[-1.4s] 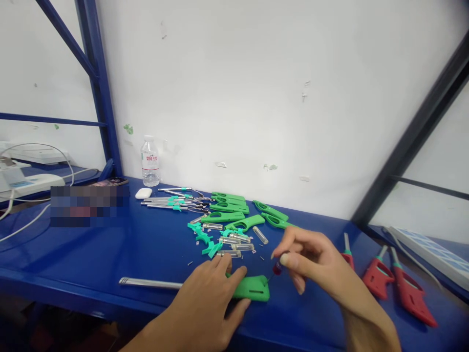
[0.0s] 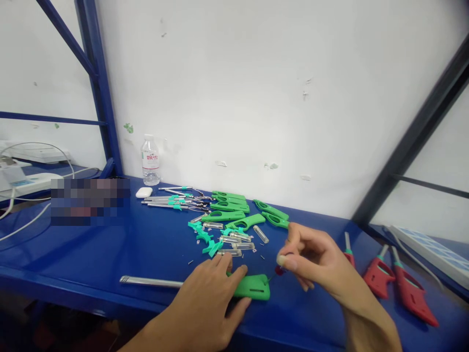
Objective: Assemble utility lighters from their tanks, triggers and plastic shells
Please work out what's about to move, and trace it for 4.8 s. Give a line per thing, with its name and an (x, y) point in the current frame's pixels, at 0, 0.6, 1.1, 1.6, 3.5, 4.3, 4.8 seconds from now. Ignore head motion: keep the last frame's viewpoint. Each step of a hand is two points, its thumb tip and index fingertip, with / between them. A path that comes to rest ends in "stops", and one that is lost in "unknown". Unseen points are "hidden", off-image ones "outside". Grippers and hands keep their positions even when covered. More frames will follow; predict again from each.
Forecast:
screwdriver with purple and red handle: (279, 269) (281, 268) (284, 248) (267, 274) (259, 254) stops
assembled green utility lighter: (238, 286) (240, 286) (239, 286) (238, 288) (326, 259) (326, 248) (326, 248)
green lighter shell half (base): hidden hidden hidden hidden hidden (287, 230) (229, 250)
green lighter shell half (cover): (281, 222) (281, 222) (281, 222) (281, 222) (281, 222) (288, 225) (236, 249)
left hand: (245, 298)/(250, 273) (244, 297)/(250, 272) (245, 297)/(250, 271) (246, 299)/(246, 281) (196, 220)/(202, 223) (181, 217)/(184, 215) (221, 241)/(226, 228)
right hand: (273, 265)/(290, 264) (269, 261)/(298, 258) (286, 222)/(302, 240) (283, 273)/(289, 274) (321, 239)/(326, 249) (299, 237)/(298, 231) (253, 272)/(245, 248)

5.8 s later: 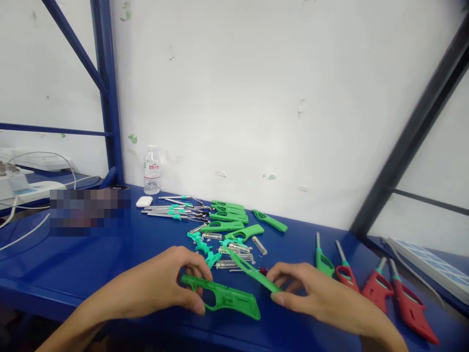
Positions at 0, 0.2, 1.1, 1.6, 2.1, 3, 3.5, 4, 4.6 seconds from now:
green lighter shell half (base): (224, 296) (230, 306) stops
green lighter shell half (cover): (254, 273) (267, 269) (284, 292) (285, 293) (288, 291) (313, 298) stops
metal nozzle tube with teal collar and wires: hidden hidden (172, 215) (175, 217) (173, 222) (189, 218) (222, 254) (211, 264) (210, 266)
left hand: (205, 312)/(210, 285) (204, 326)/(214, 292) (159, 229)/(166, 215) (160, 228)/(164, 213) (156, 223)/(158, 228) (172, 219)/(169, 229) (194, 253)/(201, 257) (215, 270)/(224, 259) (213, 268)/(230, 259)
right hand: (272, 296)/(267, 286) (285, 294)/(279, 285) (306, 310)/(296, 294) (309, 312)/(296, 295) (307, 303)/(294, 281) (283, 252)/(276, 241) (244, 257)/(241, 254) (233, 263)/(234, 267) (236, 260)/(235, 268)

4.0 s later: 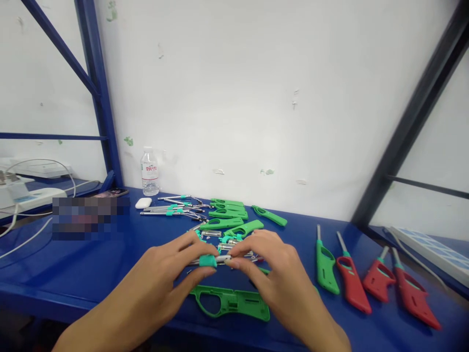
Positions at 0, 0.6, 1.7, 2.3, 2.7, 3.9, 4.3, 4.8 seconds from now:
metal nozzle tube with teal collar and wires: (207, 261) (205, 263) (178, 272) (175, 287) (175, 288) (181, 285) (186, 288) (186, 288)
left hand: (211, 266)/(221, 255) (209, 265)/(225, 255) (181, 276)/(193, 278) unknown
right hand: (229, 259)/(229, 262) (232, 256)/(230, 263) (240, 313)/(237, 314) (239, 315)/(238, 312) (239, 311)/(237, 309) (241, 313)/(244, 316) stops

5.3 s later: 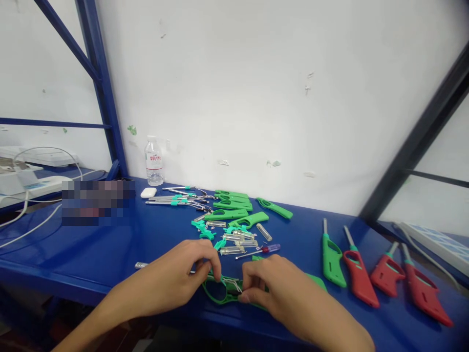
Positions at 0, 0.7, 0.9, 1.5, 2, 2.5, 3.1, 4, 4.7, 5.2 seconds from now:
metal nozzle tube with teal collar and wires: (141, 266) (141, 266) (141, 266) (141, 266) (146, 263) (150, 261) stops
teal plastic trigger: (210, 270) (218, 267) (220, 272) (221, 285) (224, 287) stops
left hand: (209, 264)/(219, 280) (210, 261)/(217, 266) (208, 266)/(213, 272) (208, 274)/(213, 285) (211, 276)/(213, 290) (213, 275)/(216, 290) (212, 271)/(218, 284) stops
right hand: (246, 298)/(250, 303) (246, 297)/(252, 301) (244, 295)/(252, 299) (246, 299)/(252, 302) (243, 297)/(249, 301) (243, 292)/(248, 297) (241, 300)/(249, 300) (241, 299)/(250, 300) (242, 281)/(235, 273) (241, 270)/(240, 275)

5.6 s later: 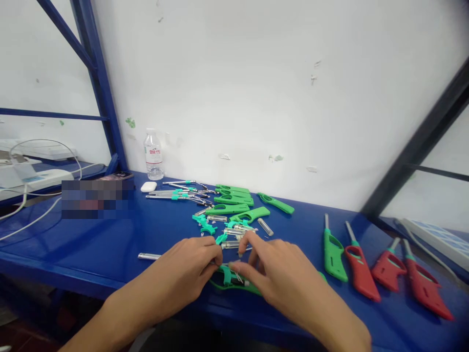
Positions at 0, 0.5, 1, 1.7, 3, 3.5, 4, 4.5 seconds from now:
metal nozzle tube with teal collar and wires: (149, 256) (145, 260) (141, 263) (142, 262) (188, 265) (187, 261) (199, 269) (206, 269)
left hand: (215, 260)/(214, 277) (215, 263)/(214, 280) (221, 273)/(224, 280) (220, 282)/(222, 284) (186, 267)/(189, 272) (188, 266)/(197, 267) (196, 275)/(203, 282) (194, 265)/(192, 285)
right hand: (234, 265)/(239, 259) (241, 284)/(245, 286) (241, 285)/(245, 287) (245, 286)/(246, 288) (248, 298)/(251, 287) (247, 299)/(251, 287) (250, 301)/(253, 286) (251, 301)/(254, 286)

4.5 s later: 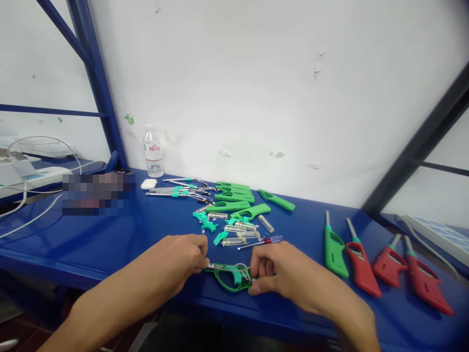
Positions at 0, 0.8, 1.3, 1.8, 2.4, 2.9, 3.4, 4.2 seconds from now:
metal nozzle tube with teal collar and wires: (207, 266) (219, 270) (148, 274) (149, 275) (202, 270) stops
left hand: (195, 262)/(194, 281) (218, 275)/(222, 281) (225, 268)/(223, 279) (221, 266)/(222, 276) (215, 246)/(216, 257) (196, 231)/(202, 234) (198, 230)/(201, 235) (213, 227)/(213, 235)
right hand: (253, 297)/(255, 282) (246, 264)/(264, 278) (244, 256)/(258, 272) (246, 271)/(250, 280) (255, 232)/(251, 238) (232, 246)/(232, 245) (232, 247)/(231, 245) (228, 236)/(222, 230)

